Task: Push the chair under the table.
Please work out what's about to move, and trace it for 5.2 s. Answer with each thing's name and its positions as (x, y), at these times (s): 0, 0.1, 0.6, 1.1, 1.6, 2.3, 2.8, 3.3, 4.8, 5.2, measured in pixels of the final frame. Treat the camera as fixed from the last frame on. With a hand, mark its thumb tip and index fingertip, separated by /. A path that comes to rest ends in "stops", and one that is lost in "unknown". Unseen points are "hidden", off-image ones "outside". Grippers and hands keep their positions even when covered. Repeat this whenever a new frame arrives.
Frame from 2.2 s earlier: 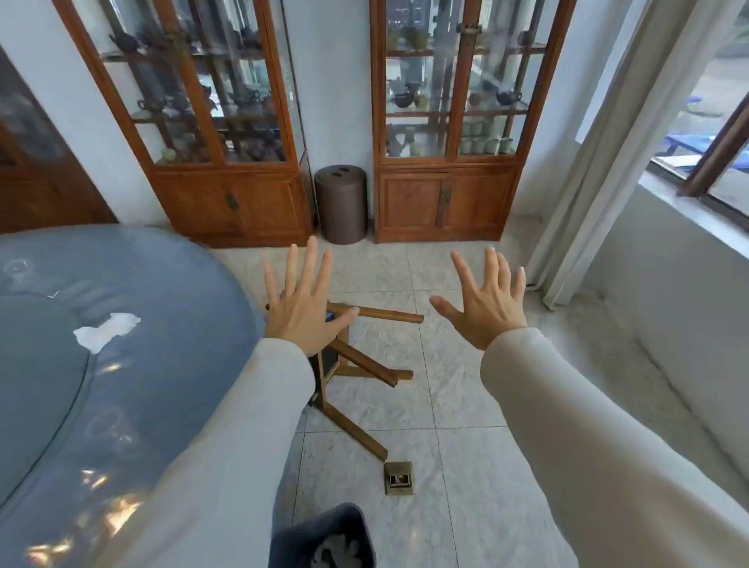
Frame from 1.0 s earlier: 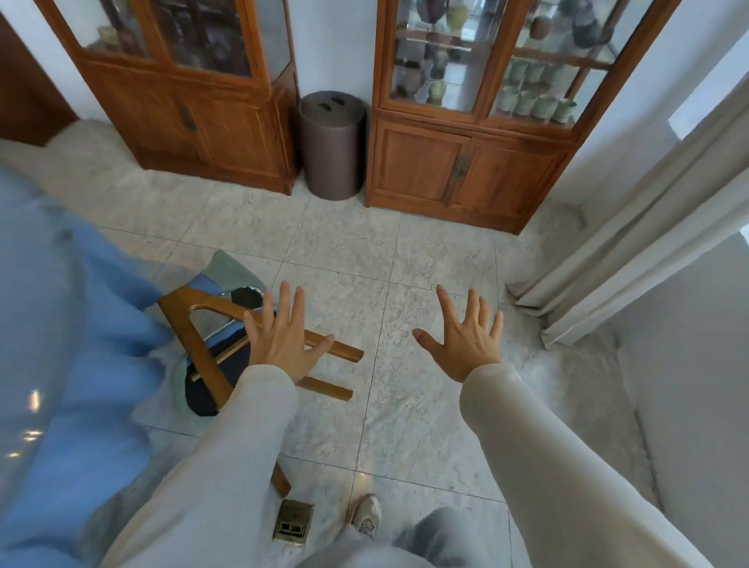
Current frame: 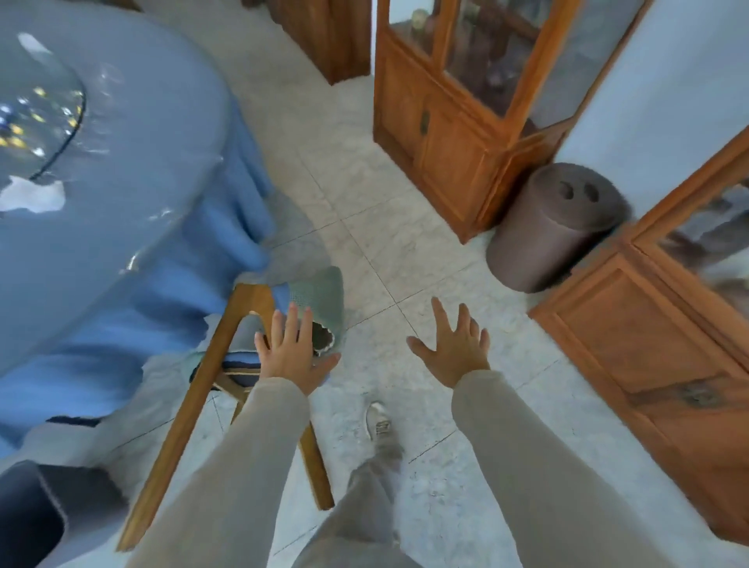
wooden chair with green cover: (252, 357) (252, 357) (252, 357) (252, 357) (274, 350) (309, 278) (334, 296) (321, 342) (217, 339) (172, 320)
left hand: (338, 349)/(305, 307) (333, 319)/(298, 284) (300, 276)/(260, 260) (313, 292)/(285, 263) (317, 297)/(301, 295) (363, 269)/(341, 254) (357, 338)/(333, 317) (355, 397)/(354, 385) (240, 386)/(243, 379) (179, 358)/(177, 349)
right hand: (411, 335)/(438, 297) (402, 303)/(424, 267) (348, 248)/(351, 222) (325, 279)/(311, 259) (335, 291)/(330, 278) (387, 251)/(385, 225) (393, 315)/(389, 297) (397, 354)/(389, 344) (272, 350)/(275, 329) (209, 331)/(180, 287)

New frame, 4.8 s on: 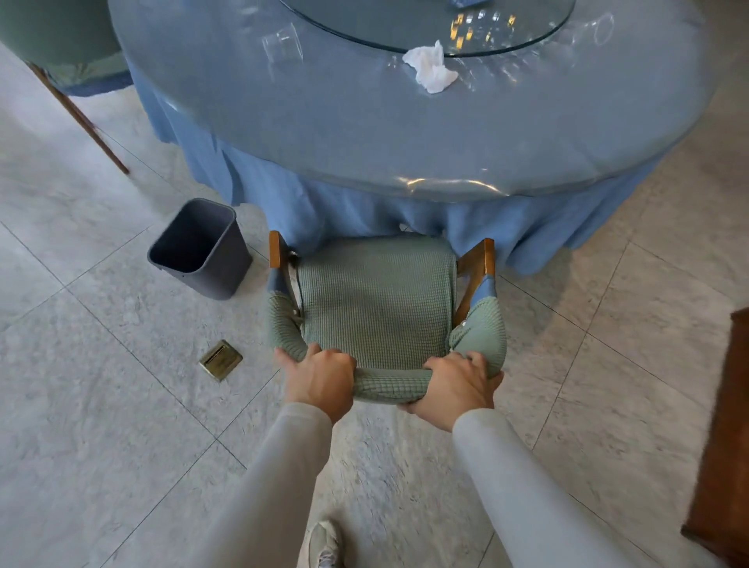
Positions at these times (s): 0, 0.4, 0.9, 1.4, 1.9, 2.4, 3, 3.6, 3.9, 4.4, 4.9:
wooden chair with green cover: (380, 314) (377, 250) (382, 211) (381, 201) (385, 218) (385, 218) (385, 218) (385, 218) hidden hidden hidden
left hand: (338, 381)/(348, 377) (341, 292)/(350, 282) (331, 217)/(362, 156) (339, 198)/(365, 138) (373, 212)/(361, 132) (535, 171)/outside unknown
right hand: (397, 400)/(424, 383) (383, 305)/(417, 244) (383, 236)/(426, 160) (384, 214)/(424, 143) (394, 207)/(435, 141) (684, 232)/outside unknown

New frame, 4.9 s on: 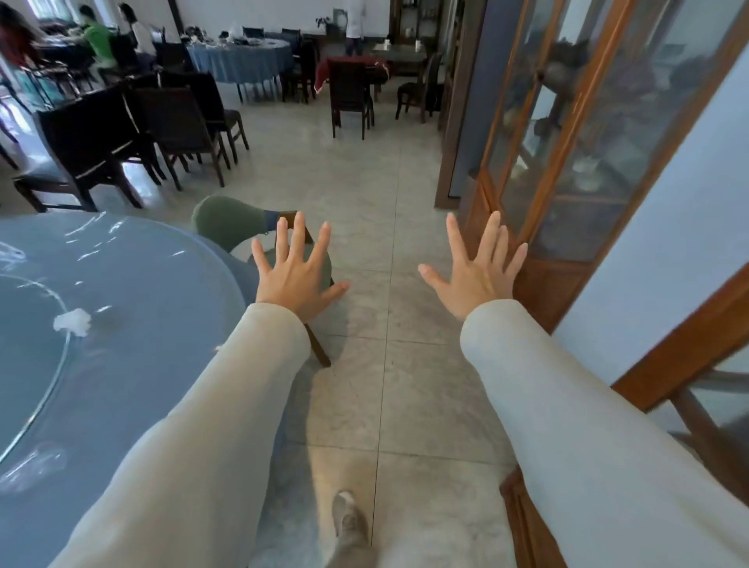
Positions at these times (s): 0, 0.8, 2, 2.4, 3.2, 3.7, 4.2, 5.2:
wooden chair with green cover: (258, 248) (258, 248) (258, 248) (258, 248) (258, 248) (258, 248) (258, 248) (273, 228)
left hand: (351, 278)/(326, 222) (356, 156)/(340, 130) (310, 91)/(295, 77) (273, 95)/(254, 85) (188, 139)/(171, 143) (195, 181)/(205, 193) (192, 204)/(215, 216) (234, 193)/(237, 201)
right hand: (423, 263)/(456, 215) (398, 142)/(415, 120) (329, 81)/(335, 68) (282, 85)/(281, 72) (177, 127)/(155, 117) (180, 183)/(156, 182) (200, 211)/(220, 220) (224, 203)/(227, 211)

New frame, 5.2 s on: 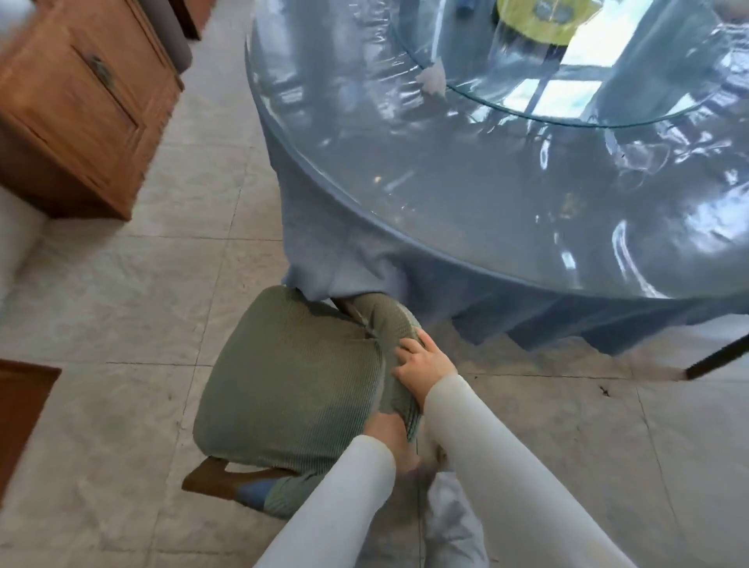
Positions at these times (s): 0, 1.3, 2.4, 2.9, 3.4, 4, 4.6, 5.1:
wooden chair with green cover: (307, 392) (162, 503) (219, 335) (245, 266) (245, 264) (266, 267) (276, 231) (294, 192)
left hand: (408, 450)/(398, 436) outside/(92, 563) (159, 365)/(171, 358) (190, 274)/(208, 271) (189, 275)/(207, 266) (205, 244)/(205, 247) (236, 224)/(267, 208) (283, 182)/(297, 129)
right hand: (410, 383)/(397, 367) outside (174, 393)/(211, 388) (208, 301)/(236, 301) (208, 298)/(244, 299) (230, 294)/(263, 304) (251, 240)/(302, 218) (292, 204)/(333, 165)

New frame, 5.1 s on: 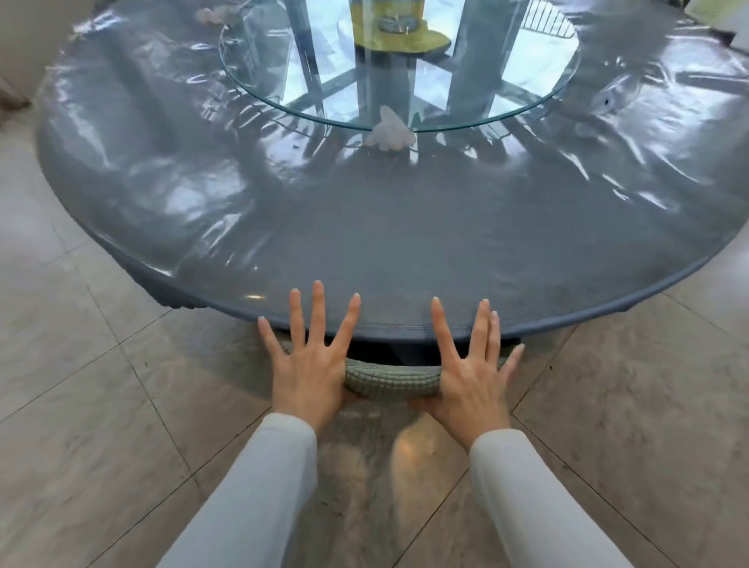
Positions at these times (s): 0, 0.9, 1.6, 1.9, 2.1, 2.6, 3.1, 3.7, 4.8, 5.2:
left hand: (353, 372)/(347, 294) (426, 405)/(391, 306) unknown
right hand: (405, 392)/(442, 302) (444, 425)/(491, 343) unknown

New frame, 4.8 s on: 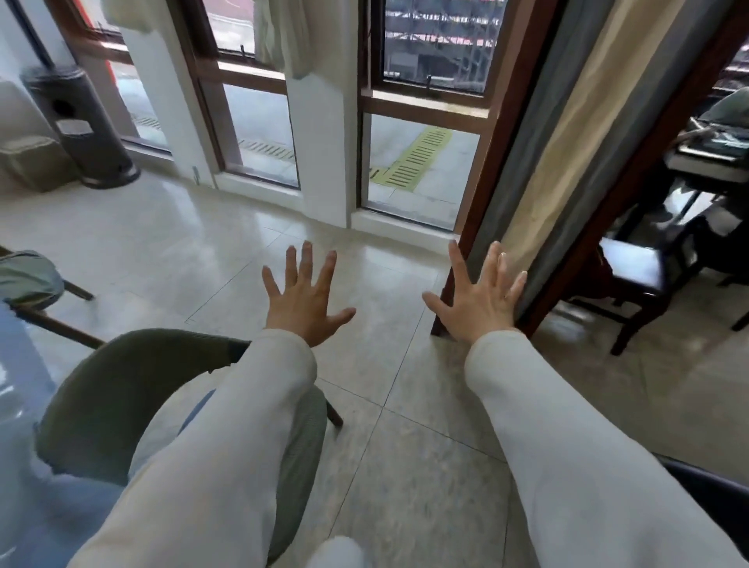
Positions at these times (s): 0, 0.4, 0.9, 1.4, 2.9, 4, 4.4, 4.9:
wooden chair with loose green cover over blue seat: (187, 433) (187, 433) (187, 433) (187, 433) (200, 402) (236, 361) (257, 328) (270, 297)
left hand: (355, 306)/(329, 248) (329, 223)/(303, 186) (267, 174)/(235, 149) (197, 177)/(156, 165) (83, 373)/(96, 397) (223, 293)/(222, 301) (274, 265)/(267, 274) (313, 253)/(310, 258)
right hand: (427, 289)/(460, 240) (380, 206)/(394, 171) (300, 150)/(304, 121) (212, 151)/(200, 125) (82, 395)/(91, 413) (196, 284)/(193, 292) (263, 257)/(255, 262) (302, 245)/(282, 258)

